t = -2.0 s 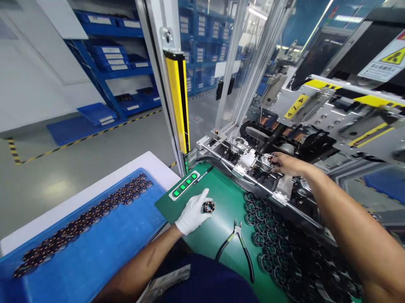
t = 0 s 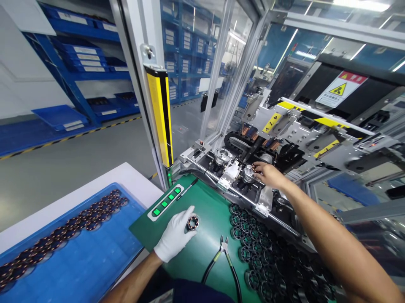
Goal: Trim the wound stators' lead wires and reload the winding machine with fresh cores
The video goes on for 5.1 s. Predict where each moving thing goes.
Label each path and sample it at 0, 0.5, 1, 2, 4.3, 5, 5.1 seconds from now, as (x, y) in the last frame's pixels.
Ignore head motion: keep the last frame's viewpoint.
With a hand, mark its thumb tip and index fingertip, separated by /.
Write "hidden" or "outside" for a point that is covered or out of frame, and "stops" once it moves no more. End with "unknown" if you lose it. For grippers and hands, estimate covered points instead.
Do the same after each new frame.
copper-wound stator: (255, 169) (271, 152) (208, 222) stops
copper-wound stator: (289, 193) (289, 193) (289, 193) (289, 188) (166, 237) (185, 228) (185, 227)
copper-wound stator: (333, 220) (333, 220) (333, 220) (333, 220) (342, 218) (199, 232) (196, 231)
left hand: (191, 230)/(194, 207) (192, 228)/(190, 203) (194, 224)/(192, 198) (288, 197)/(286, 190) (169, 242)/(168, 240) (185, 240)/(182, 230) (187, 241)/(184, 222)
right hand: (250, 174)/(249, 171) (267, 161)/(266, 163) (215, 228)/(209, 219) unknown

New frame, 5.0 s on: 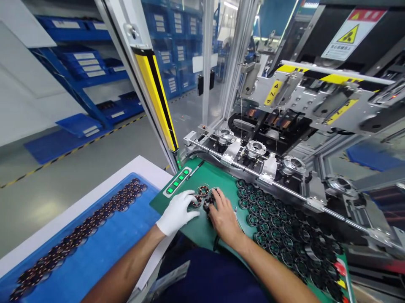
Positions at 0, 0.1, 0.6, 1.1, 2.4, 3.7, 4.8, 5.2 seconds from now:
black unwound stator core: hidden hidden (321, 248) (327, 248) (227, 130) stops
black unwound stator core: hidden hidden hidden hidden hidden (321, 238) (263, 142) (257, 143)
left hand: (197, 211)/(194, 203) (198, 211)/(195, 197) (214, 209)/(213, 195) (202, 203)/(200, 189) (185, 214)/(186, 203) (200, 208)/(192, 187) (195, 210)/(189, 191) (196, 210)/(190, 192)
right hand: (213, 212)/(207, 211) (217, 219)/(211, 212) (313, 247)/(314, 240) (320, 255)/(315, 252) (222, 132)/(223, 128) (320, 236)/(321, 228) (257, 144)/(257, 142) (253, 146)/(254, 142)

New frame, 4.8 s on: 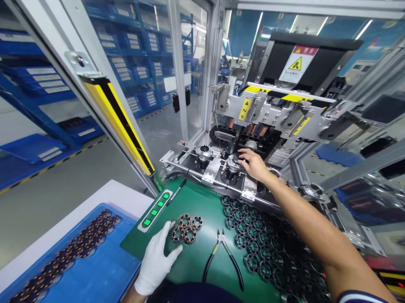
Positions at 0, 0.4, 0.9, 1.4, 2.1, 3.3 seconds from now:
black unwound stator core: hidden hidden hidden (325, 256) (293, 187) (271, 171)
right hand: (236, 160)/(236, 157) (233, 161)/(233, 157) (245, 167)/(235, 162) (326, 250)/(323, 244) (302, 198)/(299, 196) (284, 185)/(272, 175)

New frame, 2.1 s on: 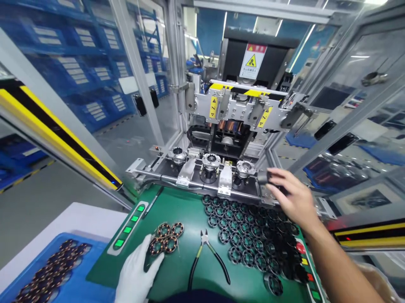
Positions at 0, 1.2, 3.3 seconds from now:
black unwound stator core: (263, 177) (246, 165) (247, 165)
right hand: (269, 186)/(267, 185) (258, 177)/(247, 168) (283, 173)/(282, 171)

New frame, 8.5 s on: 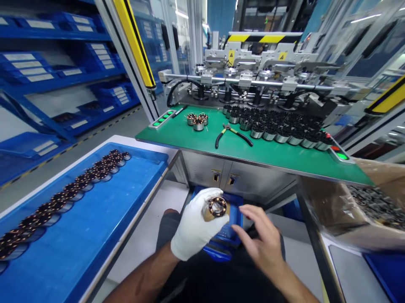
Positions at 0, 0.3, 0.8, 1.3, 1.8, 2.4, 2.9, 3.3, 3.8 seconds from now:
copper-wound stator: (217, 207) (221, 215) (226, 221) (220, 221) (221, 216) (224, 223) (219, 224) (226, 237) (224, 232)
left hand: (225, 214)/(219, 192) (227, 217)/(225, 199) (226, 223)/(229, 205) (225, 228)/(222, 196) (228, 219)/(223, 198) (228, 229)/(235, 214) (224, 232)/(231, 211) (233, 245)/(242, 231) (231, 237)/(237, 223)
right hand: (234, 226)/(237, 216) (239, 222)/(239, 231) (246, 208)/(243, 218) (240, 204)/(241, 213) (239, 221)/(239, 231) (243, 223)/(243, 229) (245, 228)/(242, 232) (236, 258)/(232, 224) (245, 245)/(239, 242)

